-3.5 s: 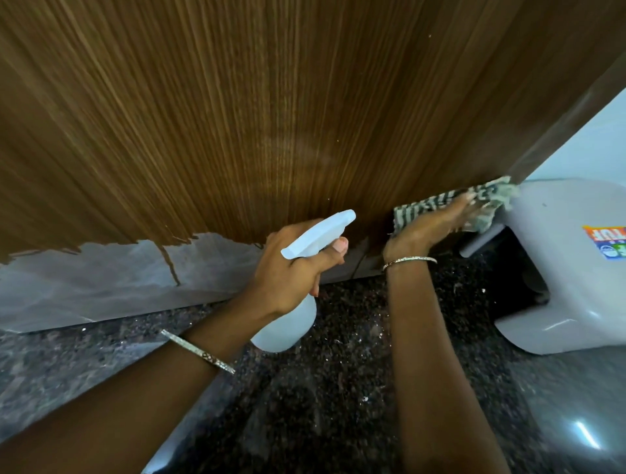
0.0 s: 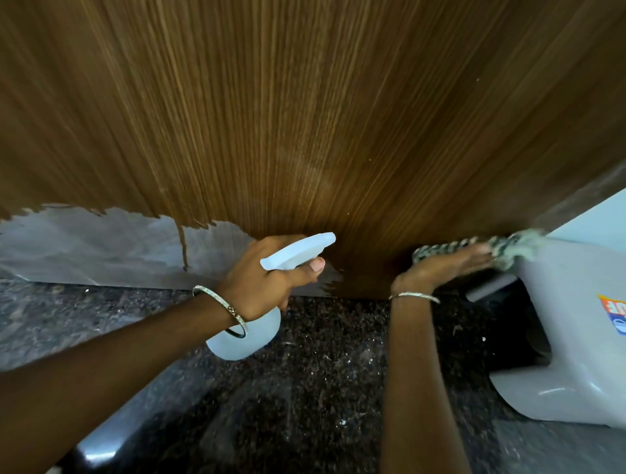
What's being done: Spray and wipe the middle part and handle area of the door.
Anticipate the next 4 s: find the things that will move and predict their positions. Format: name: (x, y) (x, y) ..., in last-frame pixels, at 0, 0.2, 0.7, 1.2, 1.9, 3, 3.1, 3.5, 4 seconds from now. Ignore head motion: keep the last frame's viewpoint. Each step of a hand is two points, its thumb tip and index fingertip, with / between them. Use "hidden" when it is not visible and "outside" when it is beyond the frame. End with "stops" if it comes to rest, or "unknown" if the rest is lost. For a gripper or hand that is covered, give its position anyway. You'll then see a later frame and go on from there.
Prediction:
white spray bottle: (269, 296) (263, 297) (247, 297) (193, 311) (183, 297) (142, 292) (145, 293) (130, 308) (123, 307)
checked cleaning cloth: hidden hidden hidden (430, 237) (333, 244) (279, 284) (294, 287) (321, 286) (276, 285)
left hand: (324, 257)/(319, 265) (320, 258)/(317, 265) (310, 255)/(312, 259) (264, 282)/(256, 288) (241, 260)/(239, 260) (200, 267)/(195, 266) (202, 268)/(198, 266) (190, 282)/(187, 280) (181, 284)/(183, 280)

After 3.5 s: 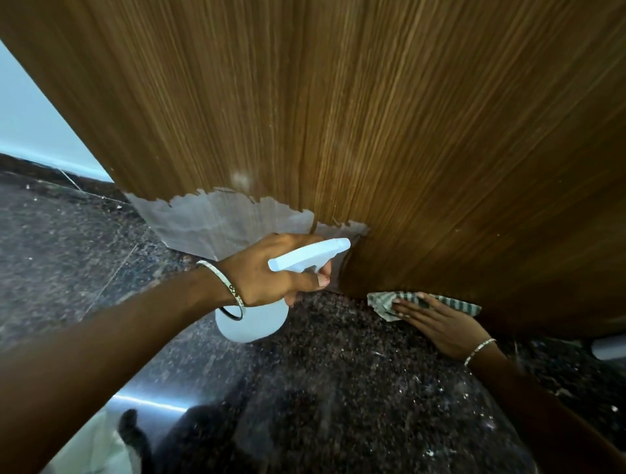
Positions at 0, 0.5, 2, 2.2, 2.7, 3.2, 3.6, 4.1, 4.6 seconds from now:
white spray bottle: (277, 289) (267, 287) (220, 280) (197, 271) (162, 272) (147, 275) (167, 281) (125, 305) (134, 299)
checked cleaning cloth: (418, 303) (372, 292) (345, 197) (336, 178) (310, 275) (290, 151) (274, 213) (311, 241) (228, 189)
left hand: (328, 276)/(326, 274) (315, 276)/(318, 273) (271, 263)/(270, 262) (251, 250)/(254, 246) (220, 255)/(222, 256) (196, 255)/(198, 244) (215, 256)/(210, 242) (176, 258)/(157, 288) (171, 258)/(163, 278)
right hand: (421, 324)/(399, 301) (379, 314)/(357, 292) (337, 232)/(316, 203) (310, 215)/(298, 183) (312, 295)/(293, 275) (307, 196)/(267, 157) (280, 240)/(259, 214) (327, 269)/(302, 243) (229, 225)/(205, 195)

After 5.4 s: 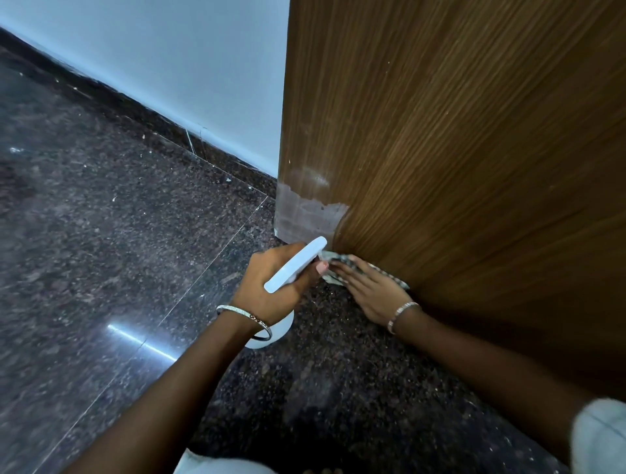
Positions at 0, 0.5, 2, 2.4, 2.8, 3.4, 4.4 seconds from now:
white spray bottle: (281, 293) (275, 289) (224, 281) (209, 283) (206, 280) (214, 284) (225, 285)
checked cleaning cloth: (354, 268) (385, 284) (286, 232) (320, 253) (276, 220) (320, 238) (319, 256)
left hand: (326, 261)/(315, 274) (316, 255)/(302, 273) (261, 242)/(251, 257) (246, 241)/(236, 259) (242, 239)/(224, 259) (250, 240)/(241, 258) (259, 246)/(251, 260)
right hand: (349, 294)/(334, 266) (389, 312)/(370, 285) (286, 261)/(271, 233) (320, 281)/(307, 253) (266, 252)/(258, 225) (333, 263)/(322, 237) (335, 284)/(319, 262)

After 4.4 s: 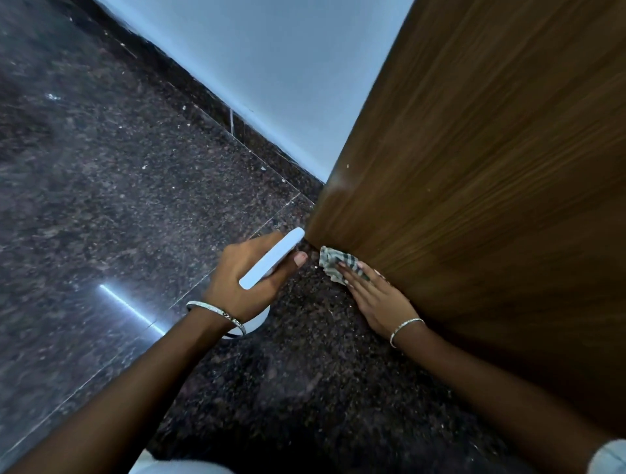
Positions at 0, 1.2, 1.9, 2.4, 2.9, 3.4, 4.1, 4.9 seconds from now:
white spray bottle: (257, 284) (483, 396) (563, 411) outside hidden hidden hidden hidden
checked cleaning cloth: (343, 265) (614, 472) outside outside hidden hidden hidden hidden
left hand: (302, 250)/(286, 262) (539, 399)/(524, 400) outside/(608, 433) outside unknown
right hand: (355, 297)/(342, 271) outside/(595, 465) outside outside unknown

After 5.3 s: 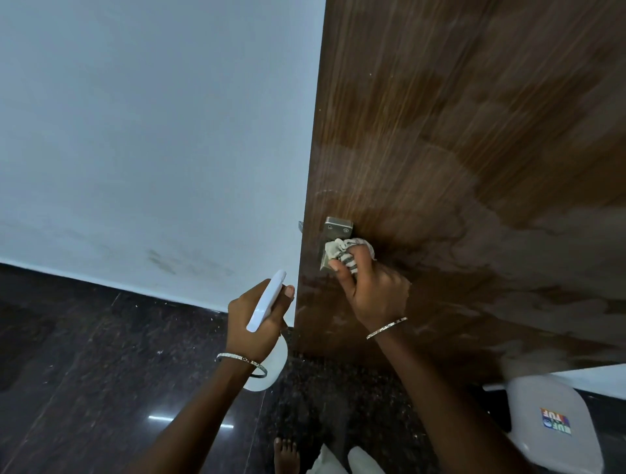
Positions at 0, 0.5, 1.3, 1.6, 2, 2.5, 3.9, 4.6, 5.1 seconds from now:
white spray bottle: (264, 333) (252, 324) (234, 303) (241, 303) (260, 311) (263, 326) (235, 308) (224, 305) (217, 298)
checked cleaning cloth: (347, 254) (388, 228) (376, 258) (392, 228) (384, 260) (340, 289) (345, 257) (348, 238) (326, 284)
left hand: (289, 286)/(286, 299) (280, 278)/(279, 294) (270, 266)/(271, 274) (279, 268)/(277, 279) (291, 269)/(290, 284) (290, 282)/(290, 296) (267, 265)/(269, 281) (259, 266)/(260, 281) (250, 260)/(250, 276)
right hand: (337, 257)/(354, 248) (371, 231)/(386, 224) (390, 243)/(383, 240) (384, 239)/(384, 229) (389, 265)/(382, 246) (373, 319)/(351, 298) (322, 258)/(321, 247) (361, 229)/(360, 236) (337, 282)/(365, 279)

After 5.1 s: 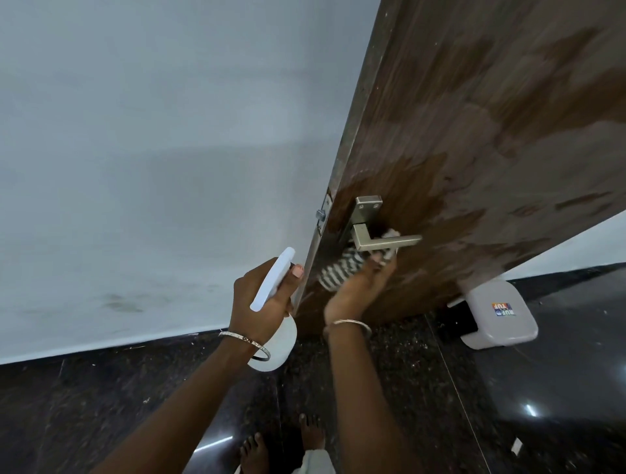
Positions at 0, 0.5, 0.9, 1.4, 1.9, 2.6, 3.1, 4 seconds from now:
white spray bottle: (272, 312) (256, 307) (259, 307) (263, 313) (251, 324) (281, 391) outside outside
checked cleaning cloth: (354, 262) (353, 251) (324, 255) (361, 219) (398, 217) (387, 267) outside outside
brown wooden door: (469, 142) (469, 142) (469, 142) (469, 142) (469, 142) (579, 156) outside outside
left hand: (295, 262)/(293, 279) (275, 259)/(279, 268) (277, 257)/(283, 271) (284, 263)/(287, 271) (276, 272)/(279, 279) (312, 335)/(311, 331) outside outside
right hand: (367, 256)/(387, 246) (341, 253)/(350, 237) (318, 279)/(324, 245) (353, 244)/(354, 232) (407, 216)/(407, 214) (363, 275)/(395, 249) outside outside

